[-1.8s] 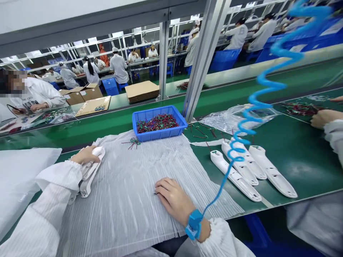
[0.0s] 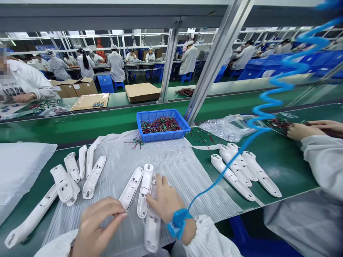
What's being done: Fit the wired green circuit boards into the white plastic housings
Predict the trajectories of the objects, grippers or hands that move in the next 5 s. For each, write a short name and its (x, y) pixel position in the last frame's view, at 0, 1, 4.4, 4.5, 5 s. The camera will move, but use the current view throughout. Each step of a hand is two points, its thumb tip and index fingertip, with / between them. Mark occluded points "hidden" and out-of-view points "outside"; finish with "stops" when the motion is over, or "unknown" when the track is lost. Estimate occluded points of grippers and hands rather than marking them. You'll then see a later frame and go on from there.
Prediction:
white plastic housing: (153, 218) (179, 232) (249, 175) (246, 172) (257, 169)
wired green circuit board: (126, 212) (162, 203) hidden hidden hidden
left hand: (122, 209)/(124, 217) (152, 205)/(162, 207) (139, 195)/(136, 205) (135, 186)/(134, 195) (136, 139)/(134, 138)
right hand: (150, 190)/(153, 180) (173, 211)/(167, 238) (228, 163)/(222, 153) (230, 161)/(225, 152) (158, 177)/(159, 171)

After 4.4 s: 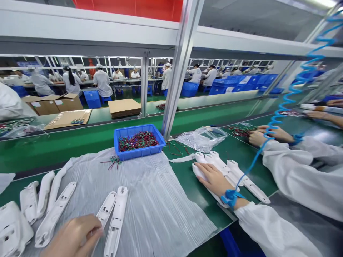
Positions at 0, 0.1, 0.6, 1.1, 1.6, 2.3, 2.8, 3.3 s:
white plastic housing: (116, 221) (116, 221) (116, 221) (114, 226) (124, 225) (140, 210) (143, 205) (125, 233)
wired green circuit board: hidden hidden (112, 159) (109, 156) (114, 165) (128, 193) (133, 197) (143, 200)
left hand: (103, 226)/(99, 240) (99, 216)/(98, 228) (112, 156)/(111, 155) (106, 149)/(107, 151) (114, 164)/(111, 160) (130, 192)/(133, 190) (136, 193)/(137, 189) (140, 198)/(143, 201)
right hand: (199, 174)/(194, 164) (200, 171)/(196, 162) (130, 199)/(133, 190) (123, 201)/(124, 194) (135, 193)/(135, 183) (147, 194)/(148, 182) (151, 193)/(155, 180) (134, 209)/(131, 193)

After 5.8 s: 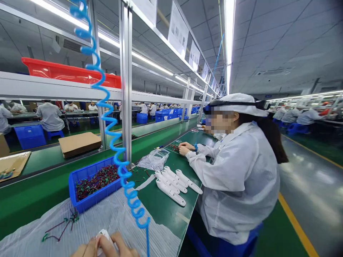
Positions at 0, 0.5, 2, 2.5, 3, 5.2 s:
white plastic housing: hidden (145, 206) hidden (157, 201) stops
white plastic housing: hidden outside hidden (112, 215) (96, 255) outside
wired green circuit board: hidden hidden (53, 217) (41, 218) (59, 239) hidden

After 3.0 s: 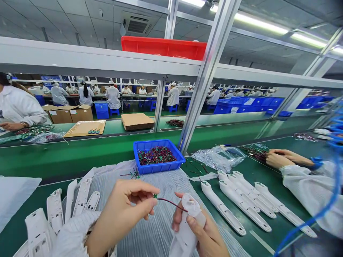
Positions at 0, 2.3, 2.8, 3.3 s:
white plastic housing: (186, 230) outside outside outside
wired green circuit board: (155, 196) hidden (187, 226) (189, 232)
left hand: (155, 199)/(160, 193) (182, 227)/(178, 237) (188, 241)/(186, 242) (188, 235)/(184, 241)
right hand: (187, 210)/(176, 193) (187, 232)/(166, 247) (194, 236)/outside (192, 238)/outside

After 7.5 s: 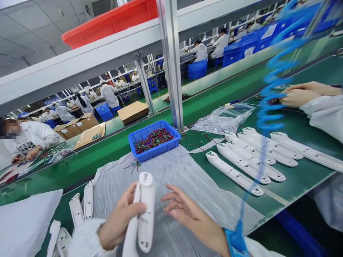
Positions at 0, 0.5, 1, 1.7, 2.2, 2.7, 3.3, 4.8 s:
white plastic housing: (146, 212) (194, 212) (195, 218) (197, 229) (202, 239) (194, 244) (204, 239) (202, 208)
white plastic housing: (132, 228) (159, 184) stops
wired green circuit board: hidden (141, 165) (135, 165) (161, 197) (181, 202) (191, 211) (193, 206) (191, 189)
left hand: (146, 201)/(145, 185) (139, 167)/(143, 164) (134, 165)/(133, 165) (157, 202)/(158, 192) (181, 206)/(176, 199) (190, 215)/(191, 216) (191, 205)/(188, 203) (193, 188)/(189, 179)
right hand: (173, 206)/(166, 185) (181, 191)/(182, 189) (180, 197)/(180, 192) (180, 219)/(179, 205) (185, 231)/(183, 214) (180, 246)/(177, 223) (189, 235)/(184, 205) (201, 212)/(188, 188)

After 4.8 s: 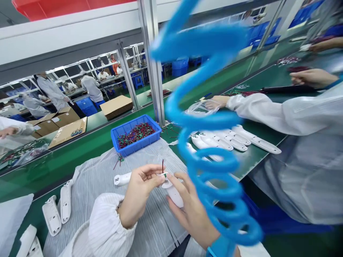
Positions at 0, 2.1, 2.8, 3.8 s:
white plastic housing: (173, 191) (185, 166) stops
white plastic housing: (128, 178) hidden (120, 195) (123, 193)
wired green circuit board: (165, 175) (168, 150) stops
wired green circuit board: hidden (104, 152) (89, 178) (96, 178)
left hand: (167, 174)/(164, 166) (105, 150)/(105, 149) (87, 174)/(90, 178) (100, 180)/(94, 172)

